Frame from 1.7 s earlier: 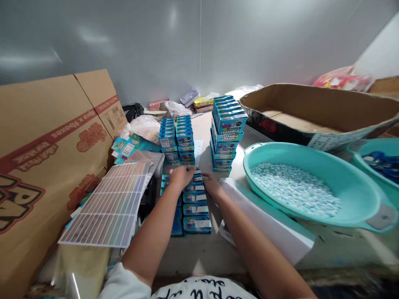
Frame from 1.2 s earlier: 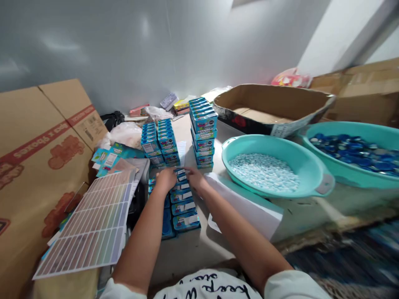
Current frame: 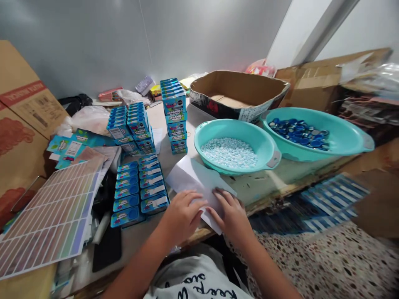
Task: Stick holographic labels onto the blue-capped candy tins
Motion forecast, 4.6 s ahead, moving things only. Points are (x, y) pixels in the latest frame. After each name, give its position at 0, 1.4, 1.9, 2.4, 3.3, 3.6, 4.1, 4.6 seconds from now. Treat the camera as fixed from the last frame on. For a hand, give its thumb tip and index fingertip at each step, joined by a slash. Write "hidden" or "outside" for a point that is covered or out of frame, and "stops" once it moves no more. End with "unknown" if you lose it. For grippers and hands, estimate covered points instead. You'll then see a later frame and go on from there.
folded holographic label sheet: (198, 184) (168, 205) (153, 203) (154, 219) (152, 229) (161, 240) (155, 239) (211, 187)
right hand: (209, 206)/(210, 192) (223, 231)/(206, 230) (187, 229)/(170, 220) (180, 222)/(172, 188) (172, 231)/(155, 223) (168, 239)/(168, 243) (177, 226)/(180, 233) (217, 195)/(220, 181)

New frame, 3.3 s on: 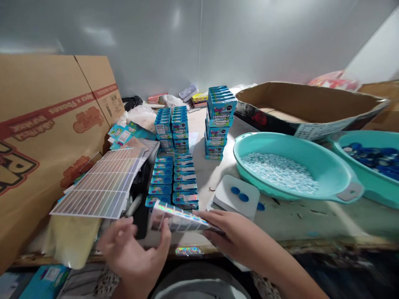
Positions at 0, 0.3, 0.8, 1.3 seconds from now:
folded holographic label sheet: (184, 220) (191, 234) (187, 230) (250, 201)
left hand: (168, 219)/(150, 210) (180, 236)/(187, 235) (158, 222)/(155, 227) (160, 203)/(158, 191)
right hand: (204, 230)/(187, 216) (198, 237)/(196, 241) (212, 226)/(211, 236) (261, 211)/(264, 198)

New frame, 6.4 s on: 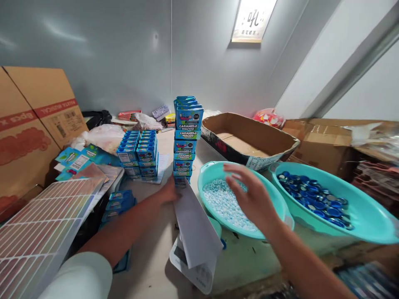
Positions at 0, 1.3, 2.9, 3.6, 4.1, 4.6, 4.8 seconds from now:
folded holographic label sheet: (196, 224) (180, 239) (130, 243) outside outside (167, 276) (208, 251)
right hand: (223, 180)/(218, 171) (203, 261)/(196, 245) (160, 248)/(159, 248) outside outside (216, 279)/(221, 256) (238, 257)/(251, 241)

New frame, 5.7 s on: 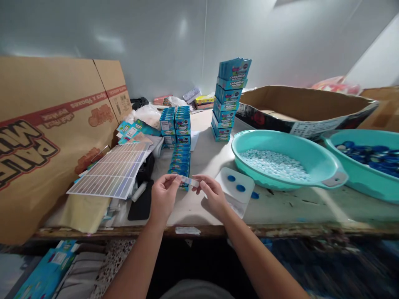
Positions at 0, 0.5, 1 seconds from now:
single holographic label: (190, 181) (187, 170) (185, 173)
left hand: (180, 176)/(178, 178) (185, 166)/(183, 170) (180, 168)/(178, 173)
right hand: (200, 180)/(192, 179) (191, 169)/(192, 162) (191, 169)/(192, 168)

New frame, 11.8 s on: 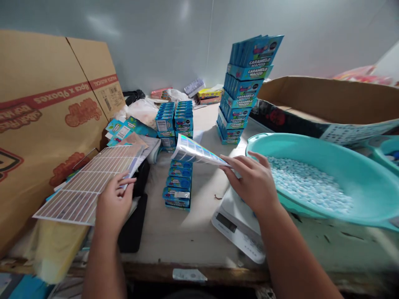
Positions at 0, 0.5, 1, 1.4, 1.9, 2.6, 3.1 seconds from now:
folded holographic label sheet: (201, 154) (174, 199) (160, 226) (165, 232) (157, 237) (188, 184) (200, 183)
left hand: (132, 184)/(129, 173) (154, 196)/(149, 187) (136, 209)/(130, 198) (139, 217)/(133, 219) (134, 226)/(136, 226) (159, 223)/(160, 226) (172, 180)/(167, 168)
right hand: (223, 165)/(217, 158) (201, 199)/(190, 190) (195, 225)/(183, 221) (199, 233)/(184, 228) (200, 247)/(185, 240) (229, 191)/(222, 187) (252, 188)/(234, 186)

